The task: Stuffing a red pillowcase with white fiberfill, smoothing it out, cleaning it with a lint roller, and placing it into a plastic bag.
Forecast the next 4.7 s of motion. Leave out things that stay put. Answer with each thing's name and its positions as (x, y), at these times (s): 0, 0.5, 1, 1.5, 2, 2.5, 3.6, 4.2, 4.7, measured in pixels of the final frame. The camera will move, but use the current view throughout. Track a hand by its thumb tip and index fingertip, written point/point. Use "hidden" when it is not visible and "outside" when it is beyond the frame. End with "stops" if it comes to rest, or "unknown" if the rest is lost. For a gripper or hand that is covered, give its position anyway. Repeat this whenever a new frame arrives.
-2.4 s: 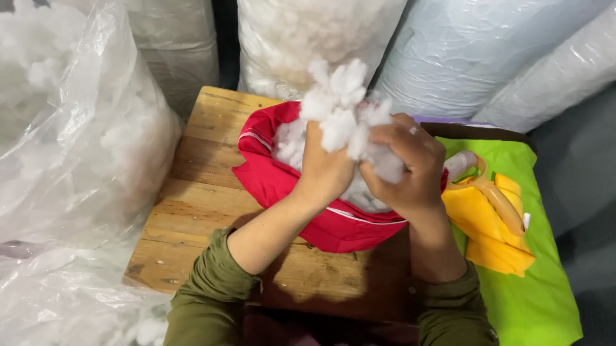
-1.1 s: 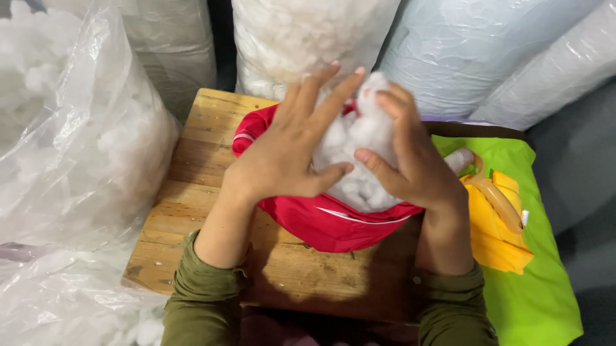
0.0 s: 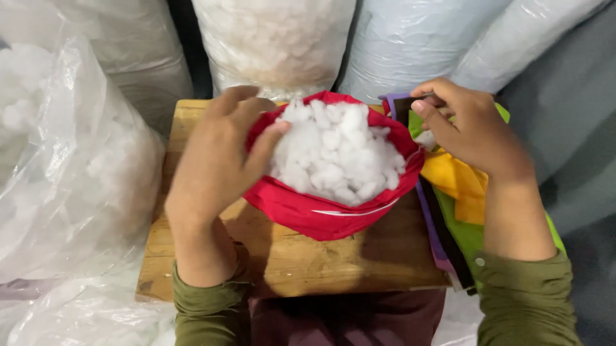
red pillowcase: (332, 168) (325, 168) (338, 150) (322, 159) (315, 159) stops
left hand: (291, 133)/(283, 118) (255, 150)/(270, 110) (244, 83)/(236, 31) (206, 110)/(232, 104) (309, 147)/(318, 115) (275, 141)/(277, 111) (312, 172)/(316, 148) (319, 147)/(347, 130) (290, 169)/(303, 164)
right hand: (419, 104)/(413, 98) (420, 154)/(417, 133) (444, 126)/(433, 105) (438, 114)/(439, 101) (326, 155)/(320, 124) (347, 159)/(334, 114) (356, 122)/(344, 127) (333, 188)/(320, 188) (373, 160)/(363, 161)

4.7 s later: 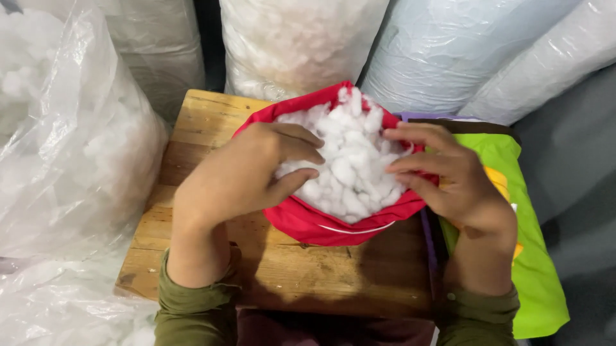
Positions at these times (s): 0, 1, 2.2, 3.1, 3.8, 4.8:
red pillowcase: (335, 171) (355, 157) (340, 172) stops
left hand: (304, 180)/(318, 176) (230, 75)/(213, 42) (243, 93)/(238, 120) (303, 191)/(301, 163) (318, 158)/(324, 125) (28, 230)/outside
right hand: (391, 181)/(381, 181) (499, 121)/(504, 109) (479, 143)/(444, 137) (364, 160)/(358, 150) (372, 167)/(357, 160) (122, 259)/(108, 260)

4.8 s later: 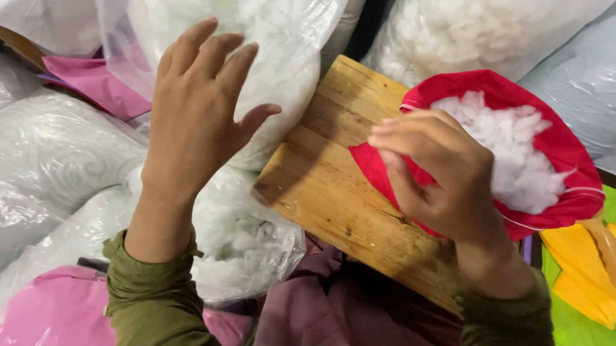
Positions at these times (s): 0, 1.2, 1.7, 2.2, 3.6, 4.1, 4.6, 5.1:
clump of white fiberfill: hidden (279, 31) (328, 7) outside (567, 141) (564, 127) (527, 102) (496, 121)
left hand: (287, 110)/(265, 59) (254, 146)/(259, 123) (269, 105)/(253, 86) (240, 40)/outside (589, 143)/(607, 114) (563, 151)/(607, 107) (516, 119)/(534, 69) (439, 120)/(453, 104)
right hand: (384, 146)/(372, 143) (283, 80)/(287, 60) unknown

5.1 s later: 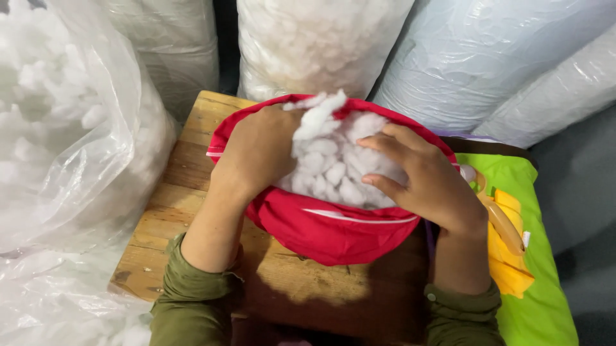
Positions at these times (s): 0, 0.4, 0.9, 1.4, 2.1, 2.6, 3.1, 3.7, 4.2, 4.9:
clump of white fiberfill: (332, 139) (348, 143) (355, 156) (325, 120) (345, 120) (370, 142) (323, 139) (333, 134) (367, 146) (351, 157)
left hand: (285, 149)/(296, 127) (314, 147)/(326, 115) (343, 163)/(361, 123) (312, 127)/(322, 88) (331, 117)/(343, 73) (323, 113)/(344, 103) (303, 131)/(331, 74) (316, 134)/(350, 89) (316, 155)/(363, 72) (291, 161)/(307, 132)
right hand: (368, 174)/(362, 146) (364, 178)/(369, 180) (376, 178)/(372, 167) (374, 194)/(328, 155) (387, 169)/(375, 162) (412, 154)/(410, 154) (358, 181)/(340, 175) (363, 172)/(348, 145) (419, 146)/(409, 151) (406, 193)/(379, 161)

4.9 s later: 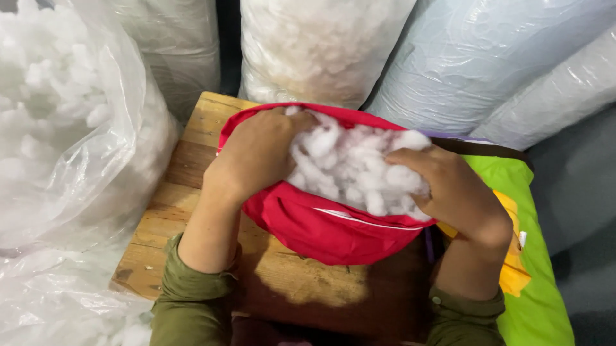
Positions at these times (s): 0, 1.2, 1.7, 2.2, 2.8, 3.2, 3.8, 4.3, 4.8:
left hand: (293, 163)/(308, 135) (313, 166)/(323, 165) (300, 197)/(310, 149) (303, 182)/(321, 150) (356, 216)/(373, 163) (301, 171)/(302, 140) (324, 194)/(341, 141) (300, 159)/(297, 148) (300, 197)/(308, 148)
right hand: (406, 195)/(379, 163) (351, 199)/(338, 164) (377, 187)/(369, 163) (336, 211)/(331, 195) (379, 193)/(372, 184) (389, 177)/(378, 147) (362, 179)/(354, 163) (378, 186)/(381, 187) (432, 210)/(426, 179)

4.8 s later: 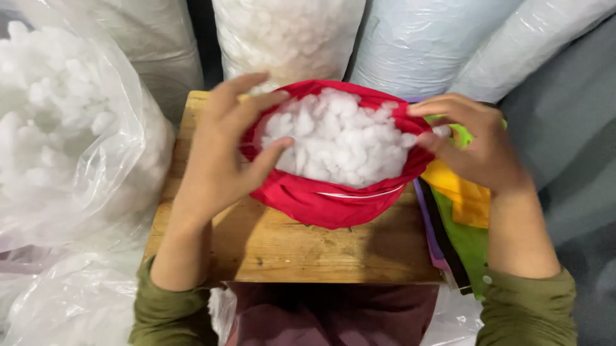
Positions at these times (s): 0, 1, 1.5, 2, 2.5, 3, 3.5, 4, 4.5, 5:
red pillowcase: (337, 159) (341, 172) (347, 165) (345, 86) (301, 178) (292, 177) (283, 158) (289, 150) (291, 151) (341, 141)
left hand: (294, 152)/(294, 109) (199, 123)/(203, 96) (181, 91)/(194, 79) (123, 96)/(156, 77) (215, 251)/(201, 230) (366, 264)/(360, 249) (358, 181)/(357, 177) (356, 184)/(359, 187) (335, 189)/(340, 193) (209, 170)/(211, 163)
right hand: (406, 150)/(398, 125) (500, 122)/(489, 133) (539, 109)/(507, 105) (537, 119)/(509, 122) (390, 270)/(399, 258) (361, 253)/(366, 253) (359, 174)/(359, 172) (363, 180)/(361, 179) (381, 193)/(384, 203) (526, 178)/(537, 183)

